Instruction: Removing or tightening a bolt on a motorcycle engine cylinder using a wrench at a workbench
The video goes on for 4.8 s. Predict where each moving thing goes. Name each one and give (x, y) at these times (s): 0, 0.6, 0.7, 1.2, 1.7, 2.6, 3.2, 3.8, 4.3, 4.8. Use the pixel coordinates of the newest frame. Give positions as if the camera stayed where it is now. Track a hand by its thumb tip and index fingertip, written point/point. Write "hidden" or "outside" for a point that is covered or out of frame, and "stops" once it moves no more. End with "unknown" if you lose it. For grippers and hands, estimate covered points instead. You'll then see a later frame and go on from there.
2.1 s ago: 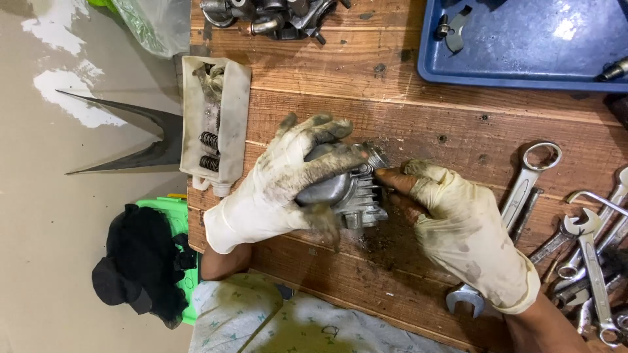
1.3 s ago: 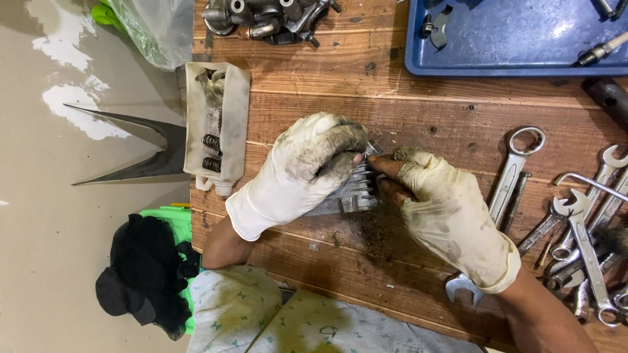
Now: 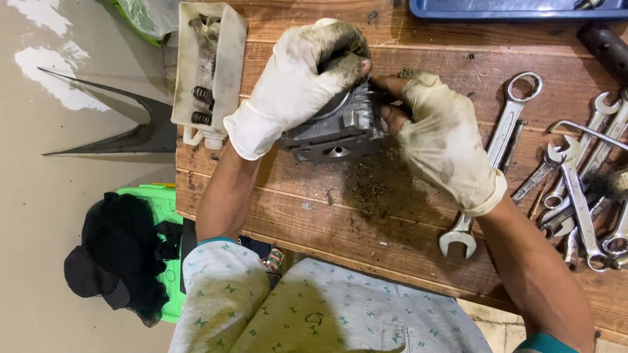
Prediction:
grey finned engine cylinder head: (332, 116) (334, 115) (333, 115) (332, 97) (329, 93) (334, 82) (326, 82) (325, 74) stops
left hand: (363, 60)/(358, 61) (373, 66)/(373, 64) (372, 63)/(371, 62) (370, 27)/(362, 7) (367, 20)/(347, 29) (357, 17)/(349, 17) outside/(318, 2) outside outside outside
right hand: (389, 110)/(376, 76) (385, 90)/(381, 64) (379, 94)/(375, 59) (382, 86)/(375, 50) (381, 88)/(386, 53) (378, 71)/(380, 44) (377, 93)/(381, 51) (374, 90)/(383, 51) (368, 87)/(370, 58) (379, 100)/(360, 71)

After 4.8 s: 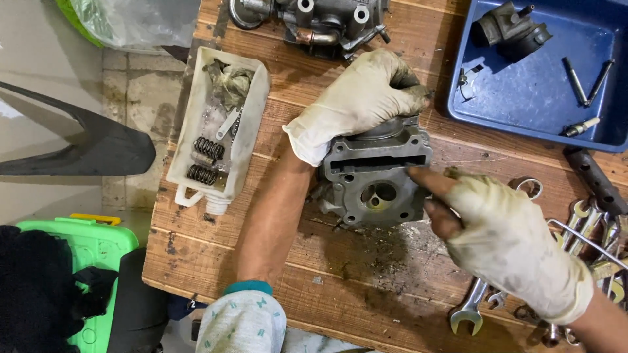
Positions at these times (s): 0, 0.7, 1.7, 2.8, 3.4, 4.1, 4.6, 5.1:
left hand: (428, 103)/(408, 103) (432, 95)/(417, 98) (432, 100)/(422, 79) (434, 96)/(425, 75) (435, 96)/(424, 85) (438, 97)/(421, 92) (426, 97)/(419, 95) (434, 90)/(420, 90)
right hand: (434, 202)/(418, 171) (425, 216)/(390, 157) (367, 218)/(388, 262) (385, 161)/(375, 220) (377, 204)/(380, 214) (379, 188)/(392, 199) (375, 194)/(376, 193) (396, 181)/(393, 183)

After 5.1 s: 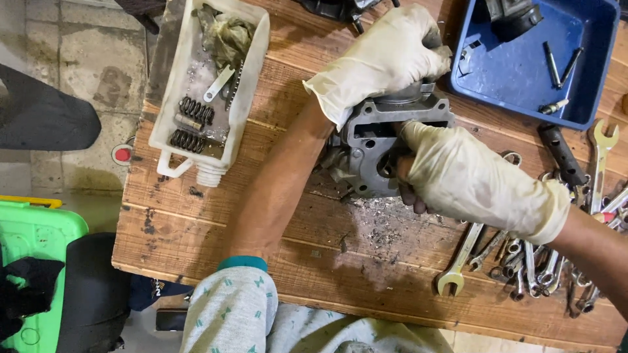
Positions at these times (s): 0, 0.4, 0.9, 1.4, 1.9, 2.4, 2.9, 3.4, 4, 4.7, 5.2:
grey finned engine cylinder head: (392, 133) (391, 130) (391, 131) (392, 135) (389, 149) (396, 150) (415, 163) (423, 170) (426, 180) (417, 180) (413, 178)
left hand: (447, 60)/(432, 59) (446, 55)/(429, 53) (445, 59)/(431, 58) (449, 61)/(425, 64) (455, 88)/(456, 70) (456, 77)/(437, 90) (461, 106)/(468, 106) (476, 107)/(464, 113) (462, 138)/(475, 135) (475, 112)/(475, 96) (460, 107)/(480, 89)
right hand: (405, 151)/(401, 153) (393, 159)/(390, 167) (389, 157)/(385, 163) (414, 160)/(407, 153) (472, 166)/(478, 131) (479, 145)/(479, 119) (512, 132)/(502, 97) (531, 143)/(522, 109) (536, 152)/(520, 113) (484, 161)/(504, 114) (462, 142)/(471, 110)

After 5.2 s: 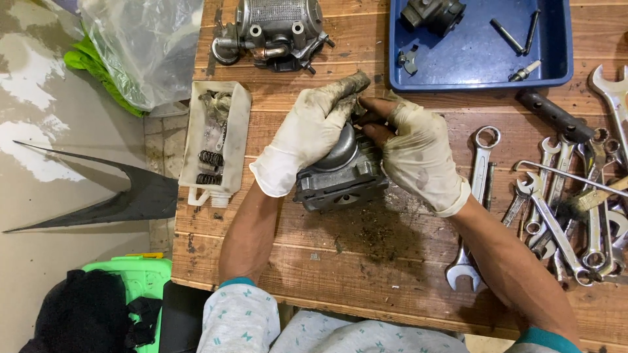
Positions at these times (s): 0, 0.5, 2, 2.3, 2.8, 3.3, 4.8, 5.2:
left hand: (355, 98)/(371, 80) (354, 99)/(370, 79) (355, 103)/(370, 85) (356, 103)/(370, 86) (358, 103)/(371, 86) (358, 104)/(370, 87) (359, 105)/(372, 92) (362, 110)/(376, 95)
right hand: (361, 123)/(362, 97) (357, 119)/(363, 89) (373, 122)/(362, 101) (357, 124)/(362, 92) (362, 126)/(364, 94) (365, 128)/(365, 96) (358, 122)/(363, 86) (397, 103)/(389, 71)

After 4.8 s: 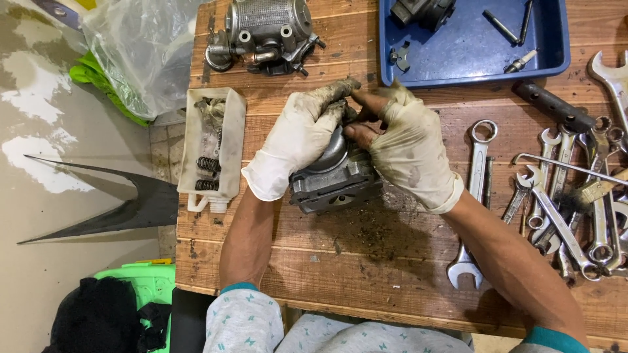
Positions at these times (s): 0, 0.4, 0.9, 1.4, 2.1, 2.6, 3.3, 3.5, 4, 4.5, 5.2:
left hand: (347, 106)/(360, 92) (350, 110)/(363, 95) (361, 128)/(371, 120) (369, 124)/(373, 110) (361, 128)/(371, 116) (363, 126)/(372, 111) (367, 124)/(366, 119) (368, 127)/(368, 112) stops
right hand: (345, 123)/(348, 87) (383, 102)/(373, 70) (409, 92)/(407, 50) (403, 96)/(400, 58) (399, 99)/(393, 64) (396, 102)/(389, 67) (395, 103)/(387, 69) (395, 104)/(388, 70) (395, 103)/(387, 69) (392, 104)/(386, 69) (389, 106)/(381, 73)

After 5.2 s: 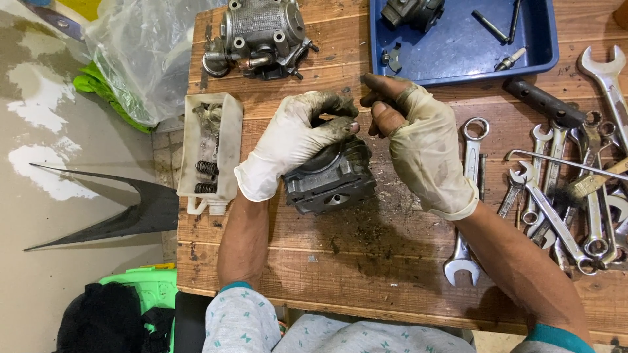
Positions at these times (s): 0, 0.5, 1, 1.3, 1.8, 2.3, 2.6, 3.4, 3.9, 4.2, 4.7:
dark metal bolt: hidden hidden hidden hidden hidden hidden hidden (357, 113) (437, 61) (416, 69) (423, 82)
left hand: (357, 124)/(359, 115) (353, 124)/(360, 112) (333, 101)/(347, 86) (331, 104)/(346, 90) (332, 105)/(348, 92) (334, 107)/(350, 93) (341, 113)/(356, 97) (354, 119)/(354, 126) (353, 118)/(352, 121) stops
right hand: (378, 106)/(368, 74) (375, 108)/(366, 77) (345, 125)/(351, 84) (338, 128)/(346, 89) (338, 129)/(347, 88) (347, 123)/(347, 95) (352, 114)/(356, 84) (365, 104)/(368, 76) (446, 55)/(438, 27) (431, 65)/(418, 33) (441, 70)/(425, 28)

